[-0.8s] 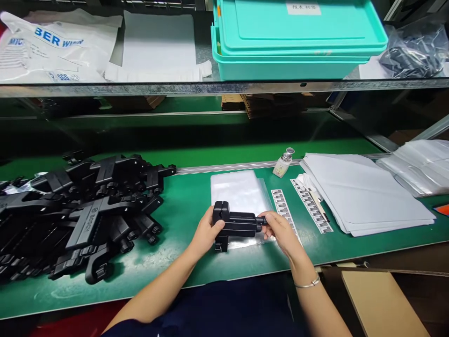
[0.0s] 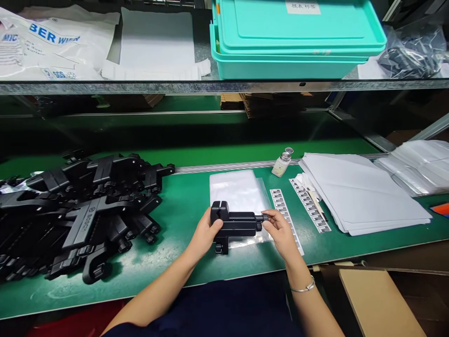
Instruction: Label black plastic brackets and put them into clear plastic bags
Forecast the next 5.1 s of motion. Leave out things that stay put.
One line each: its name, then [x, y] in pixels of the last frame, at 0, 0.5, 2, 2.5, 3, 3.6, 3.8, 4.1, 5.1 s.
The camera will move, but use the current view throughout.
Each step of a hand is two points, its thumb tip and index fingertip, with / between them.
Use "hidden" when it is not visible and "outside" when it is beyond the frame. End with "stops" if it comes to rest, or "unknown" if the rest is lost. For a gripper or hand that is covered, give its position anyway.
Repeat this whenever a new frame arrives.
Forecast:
left hand: [222, 218]/[223, 211] [222, 218]/[225, 210] [225, 223]/[224, 213] [224, 223]/[223, 213] [224, 223]/[224, 213] [213, 226]/[219, 214] [212, 233]/[217, 216] [213, 242]/[214, 216] [209, 236]/[214, 215]
right hand: [263, 220]/[262, 214] [264, 220]/[263, 213] [264, 221]/[263, 214] [263, 222]/[263, 214] [264, 222]/[263, 214] [265, 232]/[262, 224] stops

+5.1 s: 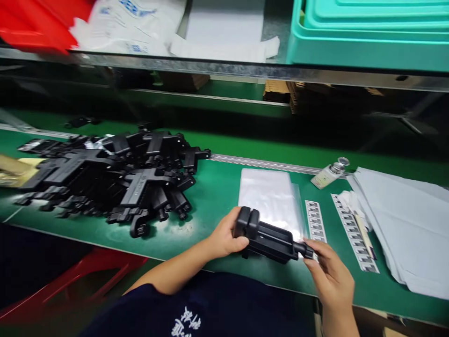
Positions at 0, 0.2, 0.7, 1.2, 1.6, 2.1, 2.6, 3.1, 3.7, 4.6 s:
black plastic bracket: [267, 239] [262, 235] [263, 236] [266, 250] [259, 240] [254, 231] [256, 228] [259, 224] [261, 221] [256, 210]
left hand: [247, 241]/[248, 215] [248, 239]/[248, 213] [248, 239]/[248, 213] [246, 263]/[252, 230] [240, 243]/[245, 212] [242, 224]/[244, 208] [241, 207]/[244, 205] [240, 204]/[247, 203] [239, 205]/[249, 200] [241, 189]/[251, 197]
right hand: [305, 254]/[302, 241] [305, 251]/[299, 237] [296, 249]/[297, 233] [306, 262]/[311, 257] [298, 258]/[301, 246] [292, 243]/[288, 232] [288, 236]/[281, 241] [283, 233]/[279, 228] [289, 231]/[284, 230] [246, 245]/[247, 245]

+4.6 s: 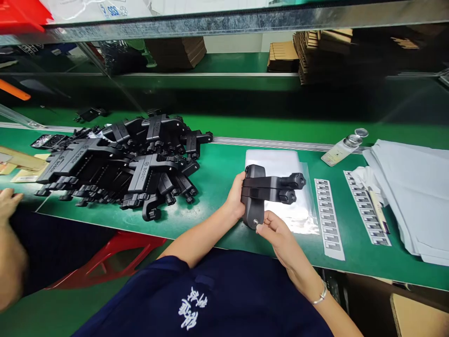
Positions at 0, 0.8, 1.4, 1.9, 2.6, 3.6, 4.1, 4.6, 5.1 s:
black plastic bracket: [263, 190] [288, 219] [291, 220] [280, 215] [259, 215] [257, 199] stops
strip of barcode labels: [328, 218] [328, 218] [328, 218] [328, 218] [328, 218] [348, 240] [338, 232] [330, 229] [325, 218]
small barcode label: hidden hidden hidden hidden hidden [340, 266] [334, 259] [335, 256] [342, 227]
left hand: [246, 171]/[258, 178] [279, 206]/[286, 183] [263, 232]/[267, 184] [257, 198]/[267, 203] [262, 185]/[277, 193] [307, 237]/[309, 230] [343, 266]/[340, 258] [336, 260]/[336, 254] [298, 229]/[307, 219]
right hand: [254, 224]/[255, 225] [302, 210]/[290, 208] [310, 240]/[313, 209] [307, 217]/[300, 216] [264, 230]/[269, 212] [352, 277]/[352, 276] [349, 274]/[347, 268] [344, 271]/[342, 266] [352, 242]/[348, 236]

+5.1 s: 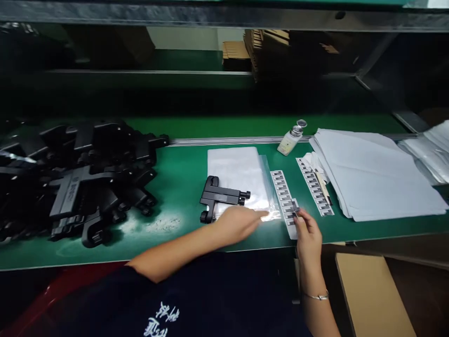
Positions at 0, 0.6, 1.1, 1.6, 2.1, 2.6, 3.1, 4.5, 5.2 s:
black plastic bracket: [220, 196] [220, 203] [220, 203] [220, 203] [221, 204] [219, 202] [222, 202] [232, 207] [248, 200]
small barcode label: [295, 206] [226, 204] [226, 204] [226, 204] [226, 204] [225, 204] [227, 202] [242, 210] [259, 206]
left hand: [255, 216]/[264, 205] [209, 197]/[214, 184] [208, 197]/[213, 184] [208, 196]/[213, 183] [209, 196]/[213, 184] [212, 213]/[220, 205] [212, 213]/[220, 206] [199, 205]/[209, 190] [226, 192]/[229, 192]
right hand: [301, 217]/[300, 213] [229, 197]/[230, 204] [229, 198]/[230, 205] [229, 198]/[230, 204] [229, 199]/[229, 205] [229, 198]/[229, 204] [235, 194]/[235, 200] [238, 211]/[241, 197] [246, 212]/[247, 206]

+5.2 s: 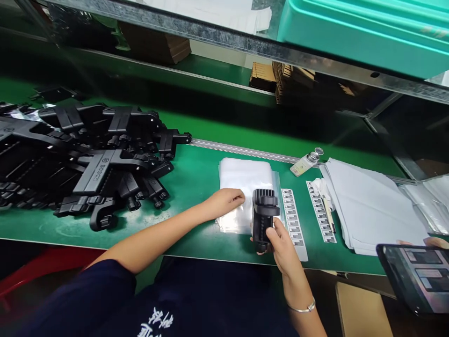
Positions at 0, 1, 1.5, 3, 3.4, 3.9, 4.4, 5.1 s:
black plastic bracket: [265, 215] [268, 217] [275, 222] [265, 217] [264, 202] [264, 202] [238, 232] [272, 240]
small barcode label: [275, 223] [276, 226] [283, 231] hidden hidden hidden hidden hidden
clear plastic bag: [246, 194] [246, 194] [246, 196] [247, 198] [250, 199] [267, 211] [258, 248] [270, 235]
left hand: [244, 202]/[245, 203] [238, 209]/[237, 209] [235, 197]/[241, 193] [248, 215]/[255, 213] [273, 234]/[281, 232] [293, 275]/[287, 278] [245, 231]/[254, 221] [269, 251]/[279, 216]
right hand: [265, 227]/[263, 221] [269, 237]/[276, 227] [277, 242]/[286, 233] [268, 232]/[275, 225] [269, 226]/[273, 215] [267, 219]/[276, 204] [247, 237]/[240, 222] [274, 214]/[273, 219]

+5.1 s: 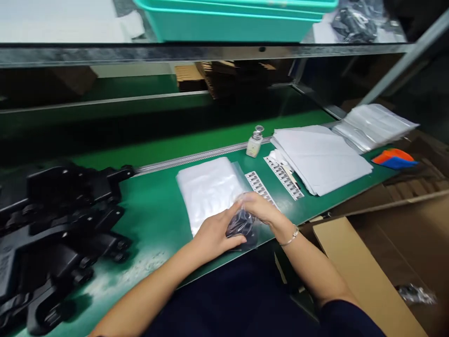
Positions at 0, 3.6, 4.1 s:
black plastic bracket: [14, 251] [156, 214] [206, 213]
left hand: [242, 237]/[240, 201] [127, 223]/[140, 200] [192, 217]/[203, 210]

